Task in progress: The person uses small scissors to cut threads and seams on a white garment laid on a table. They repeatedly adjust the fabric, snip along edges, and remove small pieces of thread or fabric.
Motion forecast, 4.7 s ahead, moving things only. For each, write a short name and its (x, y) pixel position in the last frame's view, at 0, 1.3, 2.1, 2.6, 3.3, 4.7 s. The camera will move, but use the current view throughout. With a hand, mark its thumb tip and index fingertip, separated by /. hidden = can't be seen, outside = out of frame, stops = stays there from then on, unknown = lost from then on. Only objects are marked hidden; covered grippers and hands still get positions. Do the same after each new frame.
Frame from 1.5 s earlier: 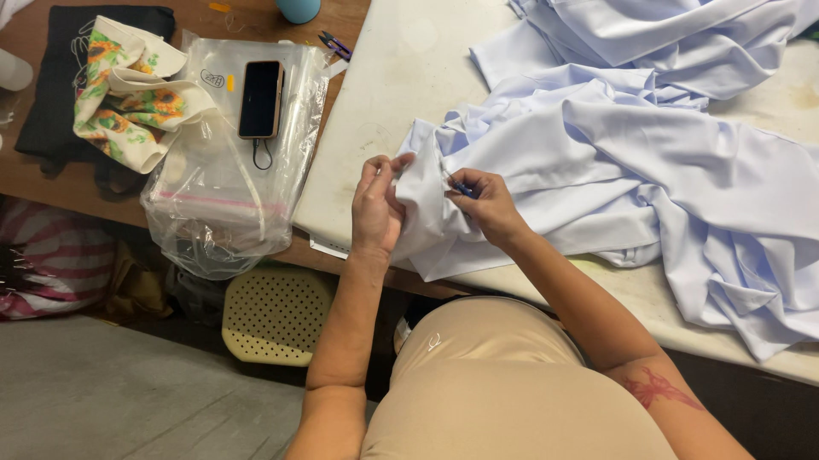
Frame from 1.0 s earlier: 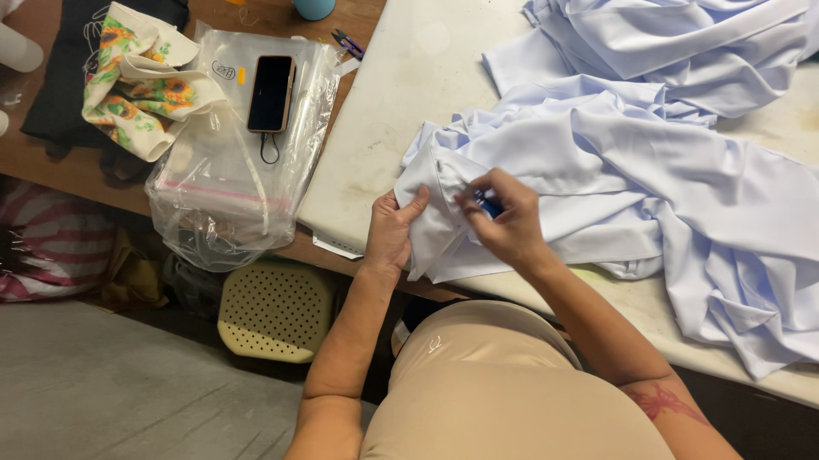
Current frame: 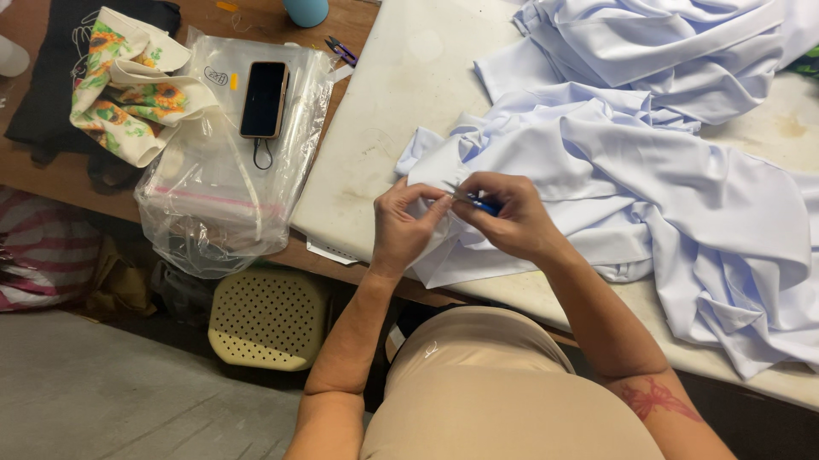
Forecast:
blue-handled thread snips: (471, 199) (454, 214) (469, 195) (464, 169) (478, 200) (475, 184)
white garment: (624, 199) (617, 193) (617, 193) (622, 192) (623, 200) (642, 195)
left hand: (447, 199)/(446, 193) (428, 193)/(425, 199) (378, 180)/(382, 184) (424, 219)/(414, 173) (448, 198)/(441, 165) (441, 178)/(416, 103)
right hand: (455, 209)/(462, 204) (447, 218)/(461, 215) (446, 195)/(452, 174) (450, 171)/(454, 157) (463, 198)/(474, 193) (457, 187)/(465, 177)

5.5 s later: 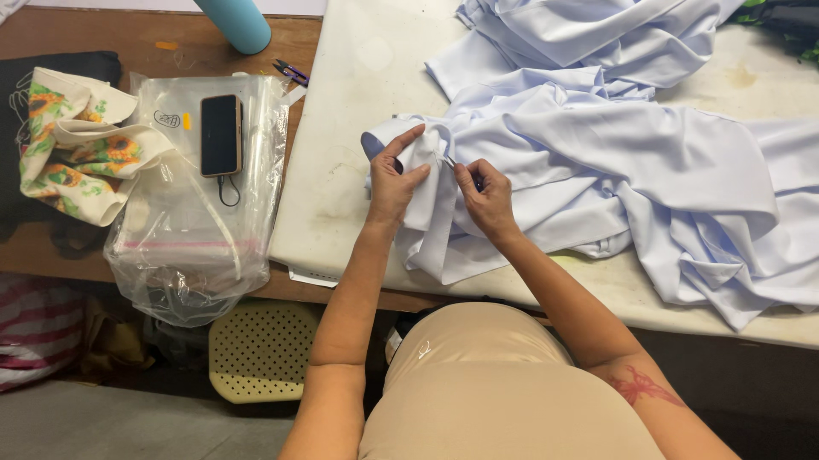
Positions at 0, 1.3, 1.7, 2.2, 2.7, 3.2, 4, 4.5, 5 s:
blue-handled thread snips: (463, 172) (604, 183) (504, 197) (461, 152) (459, 147) (439, 166) (433, 174) (423, 172) (438, 158)
left hand: (430, 168)/(425, 126) (410, 200)/(427, 153) (423, 202)/(420, 181) (424, 183)/(429, 173) (426, 167)/(427, 166) (414, 166)/(410, 168) (409, 171)/(406, 174) (408, 174)/(406, 178) (380, 160)/(382, 165)
right hand: (456, 166)/(462, 181) (593, 186)/(601, 163) (512, 195)/(503, 184) (456, 135)/(448, 143) (452, 152)/(447, 141) (436, 174)/(440, 171) (426, 180)/(427, 170) (421, 183)/(427, 176) (434, 165)/(440, 162)

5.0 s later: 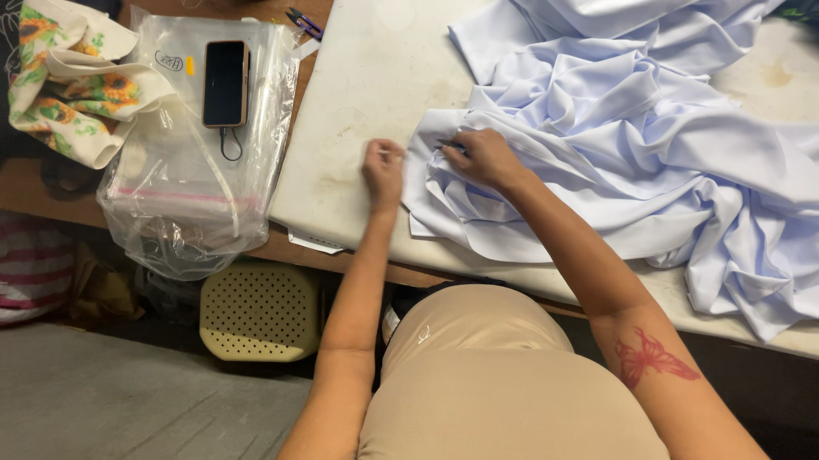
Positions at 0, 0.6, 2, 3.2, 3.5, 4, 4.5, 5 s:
blue-handled thread snips: (453, 143) (498, 151) (474, 167) (461, 165) (458, 171) (451, 170) (470, 163) (485, 153)
left hand: (392, 141)/(394, 146) (442, 189)/(437, 185) (436, 168)/(433, 168) (434, 164)/(430, 166) (429, 160)/(427, 162) (430, 162)/(427, 162) (415, 162)/(401, 148) (448, 185)/(437, 177)
right hand: (448, 150)/(454, 147) (487, 156)/(494, 149) (464, 173)/(470, 165) (456, 172)/(464, 165) (452, 177)/(457, 172) (444, 173)/(454, 173) (467, 165)/(471, 166) (473, 158)/(478, 148)

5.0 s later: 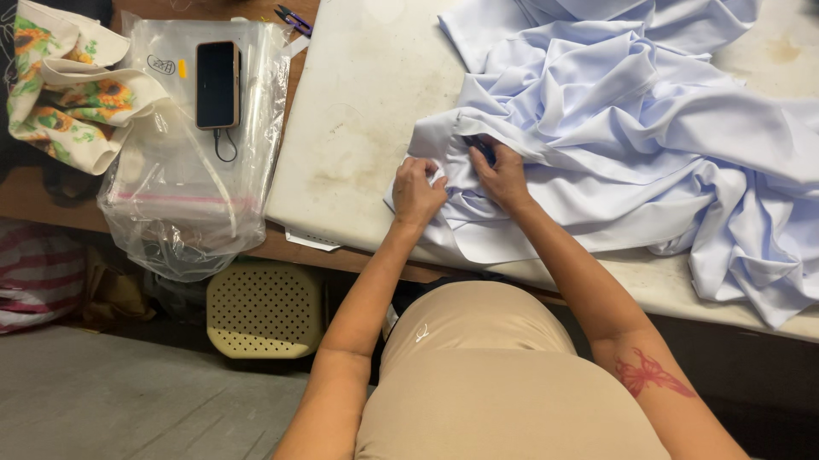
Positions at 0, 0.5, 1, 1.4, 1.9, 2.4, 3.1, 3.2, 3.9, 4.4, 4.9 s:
blue-handled thread snips: (481, 146) (467, 157) (463, 166) (456, 168) (455, 168) (454, 168) (455, 167) (452, 167) (447, 171) (438, 177) (523, 172)
white garment: (622, 156) (626, 161) (622, 155) (619, 154) (619, 153) (618, 152) (618, 153) (617, 153) (620, 150) (616, 155) (687, 190)
left hand: (445, 179)/(433, 172) (436, 174)/(433, 176) (422, 172)/(421, 173) (432, 172)/(429, 174) (431, 172)/(426, 172) (429, 171)/(425, 171) (428, 172)/(424, 172) (428, 173)/(423, 172) (422, 171)/(420, 171) (427, 177)/(423, 177) (379, 134)/(379, 146)
right hand: (469, 151)/(474, 140) (450, 157)/(455, 154) (455, 175)/(462, 168) (451, 176)/(458, 169) (448, 175)/(456, 172) (450, 174)/(458, 170) (447, 172)/(456, 170) (445, 173)/(453, 169) (445, 178)/(454, 175) (446, 186)/(447, 185) (513, 173)/(526, 174)

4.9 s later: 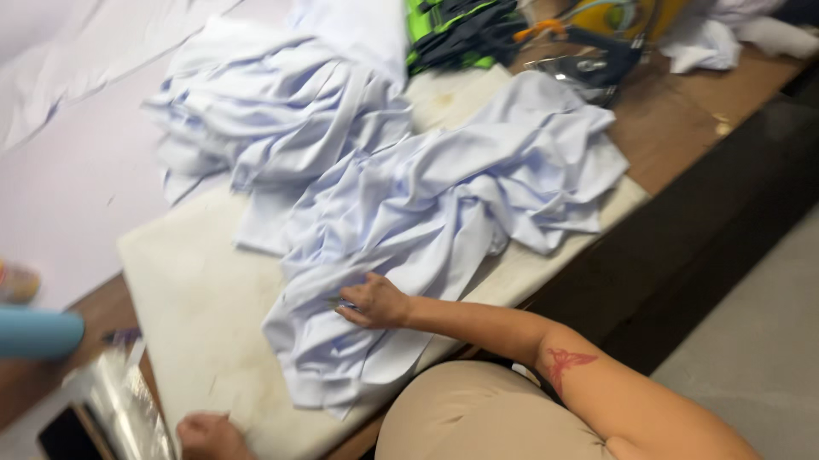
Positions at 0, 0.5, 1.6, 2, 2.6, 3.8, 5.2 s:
blue-handled thread snips: (346, 304) (364, 292) (328, 319) (317, 320) (310, 334) (309, 364) (315, 363)
white garment: (442, 220) (435, 235) (396, 232) (396, 233) (395, 231) (384, 236) (388, 233)
left hand: (221, 385)/(232, 391) (300, 382)/(264, 361) (291, 376)/(292, 381) (304, 362)/(295, 369) (271, 373)/(276, 381) (292, 373)/(296, 377) (302, 363)/(307, 365)
right hand: (340, 313)/(349, 303) (353, 301)/(349, 292) (319, 316)/(318, 322) (316, 328)/(316, 327) (309, 341)/(309, 335) (317, 368)/(322, 357) (322, 367)/(329, 357)

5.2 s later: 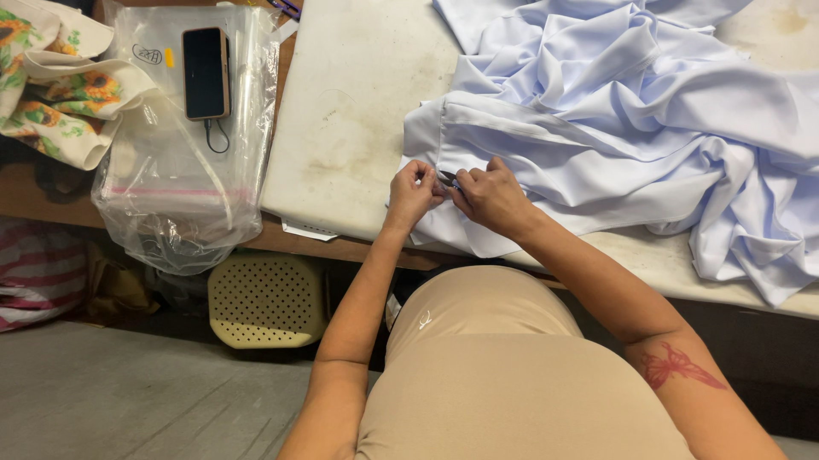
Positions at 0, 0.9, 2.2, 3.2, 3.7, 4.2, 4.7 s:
blue-handled thread snips: (452, 180) (502, 143) (473, 162) (484, 158) (506, 152) (480, 159) (482, 148)
left hand: (434, 171)/(435, 176) (421, 162)/(395, 154) (442, 169)/(438, 137) (448, 164)/(443, 135) (447, 156)/(448, 131) (445, 152)/(445, 128) (443, 149)/(444, 129)
right hand: (453, 189)/(466, 187) (500, 126)/(488, 137) (476, 152)/(477, 180) (461, 164)/(467, 160) (506, 136)/(494, 160) (473, 162)/(476, 175) (474, 155)/(474, 166)

